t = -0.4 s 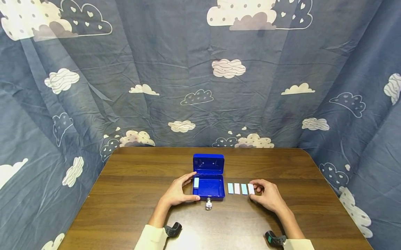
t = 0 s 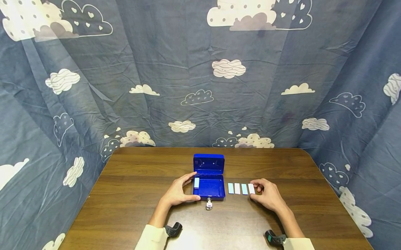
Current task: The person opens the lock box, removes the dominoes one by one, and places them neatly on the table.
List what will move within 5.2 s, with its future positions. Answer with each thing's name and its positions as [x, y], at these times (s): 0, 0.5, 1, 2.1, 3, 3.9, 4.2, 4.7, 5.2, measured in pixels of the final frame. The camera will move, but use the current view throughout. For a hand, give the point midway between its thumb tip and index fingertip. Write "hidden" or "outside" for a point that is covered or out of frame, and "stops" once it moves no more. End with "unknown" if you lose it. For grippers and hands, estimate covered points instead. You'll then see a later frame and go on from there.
right hand: [256, 189] [256, 188] [256, 188] [251, 182] [232, 177] [219, 178] [215, 178] [211, 178] [208, 179]

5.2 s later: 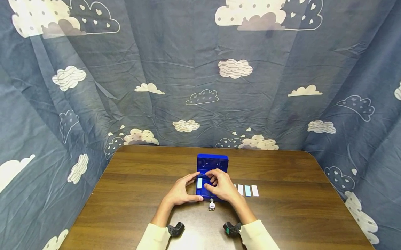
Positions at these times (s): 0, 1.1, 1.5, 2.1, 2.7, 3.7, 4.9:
light blue domino: [199, 183] [199, 183] [199, 184] [200, 184] [201, 184] [207, 184] [219, 182]
right hand: [211, 180] [205, 184] [205, 185] [206, 184] [206, 184] [212, 184] [223, 183]

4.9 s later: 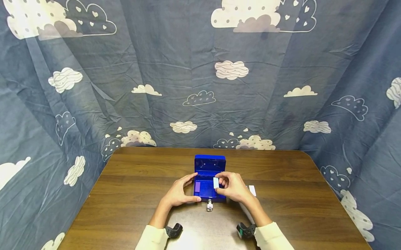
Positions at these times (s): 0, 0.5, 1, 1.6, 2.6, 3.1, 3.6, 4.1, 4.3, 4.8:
light blue domino: [216, 183] [223, 182] [231, 182] [240, 183] [250, 185] [253, 186] [257, 188] [260, 189] stops
right hand: [221, 183] [228, 183] [237, 183] [246, 183] [255, 185] [259, 187] [262, 188] stops

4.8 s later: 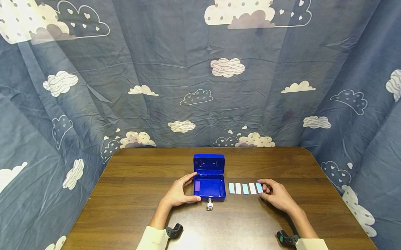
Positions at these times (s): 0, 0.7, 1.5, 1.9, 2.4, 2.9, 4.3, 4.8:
right hand: [263, 187] [263, 186] [265, 187] [266, 184] [257, 179] [245, 177] [225, 179] [221, 179]

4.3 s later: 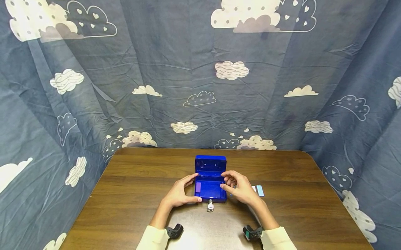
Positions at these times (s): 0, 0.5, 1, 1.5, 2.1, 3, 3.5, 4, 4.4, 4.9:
right hand: [226, 180] [222, 180] [217, 180] [211, 181] [209, 182] [204, 186] [204, 187] [205, 187] [206, 187] [208, 186]

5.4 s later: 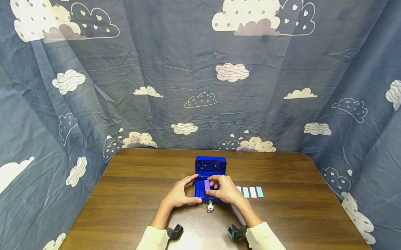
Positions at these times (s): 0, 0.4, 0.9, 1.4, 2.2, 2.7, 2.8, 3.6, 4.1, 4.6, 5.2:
purple domino: [207, 185] [210, 185] [217, 183] [226, 182] [237, 183] [244, 183] [246, 184] [259, 187] [265, 188] [268, 190] [267, 191]
right hand: [212, 185] [216, 185] [222, 183] [231, 182] [242, 183] [249, 184] [251, 184] [264, 185] [270, 187] [271, 189] [270, 190]

